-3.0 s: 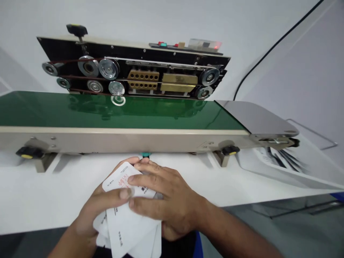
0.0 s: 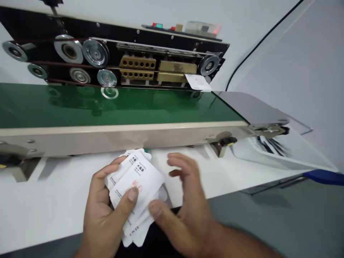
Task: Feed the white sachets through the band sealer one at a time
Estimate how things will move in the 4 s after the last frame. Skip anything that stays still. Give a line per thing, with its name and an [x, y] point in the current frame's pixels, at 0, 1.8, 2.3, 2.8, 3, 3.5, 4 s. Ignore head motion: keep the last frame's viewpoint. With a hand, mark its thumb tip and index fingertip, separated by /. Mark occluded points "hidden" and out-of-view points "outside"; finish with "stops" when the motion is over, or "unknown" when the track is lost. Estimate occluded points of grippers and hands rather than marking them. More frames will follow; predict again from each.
stack of white sachets: [137, 196] [156, 210] [154, 204] [151, 197] [147, 195] [156, 224] [162, 225]
white sachet with red print: [138, 188] hidden hidden [207, 80] stops
left hand: [133, 180]/[119, 169] [157, 194]/[138, 173] unknown

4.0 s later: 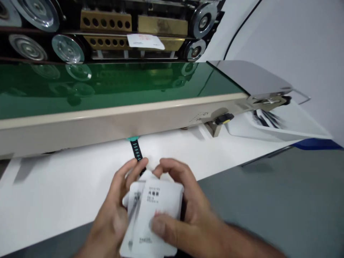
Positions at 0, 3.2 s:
stack of white sachets: [150, 215] [124, 173]
white sachet with red print: [157, 216] [185, 25]
left hand: [130, 201]/[137, 166] [129, 169]/[112, 154]
right hand: [157, 221]/[162, 171] [185, 87]/[202, 82]

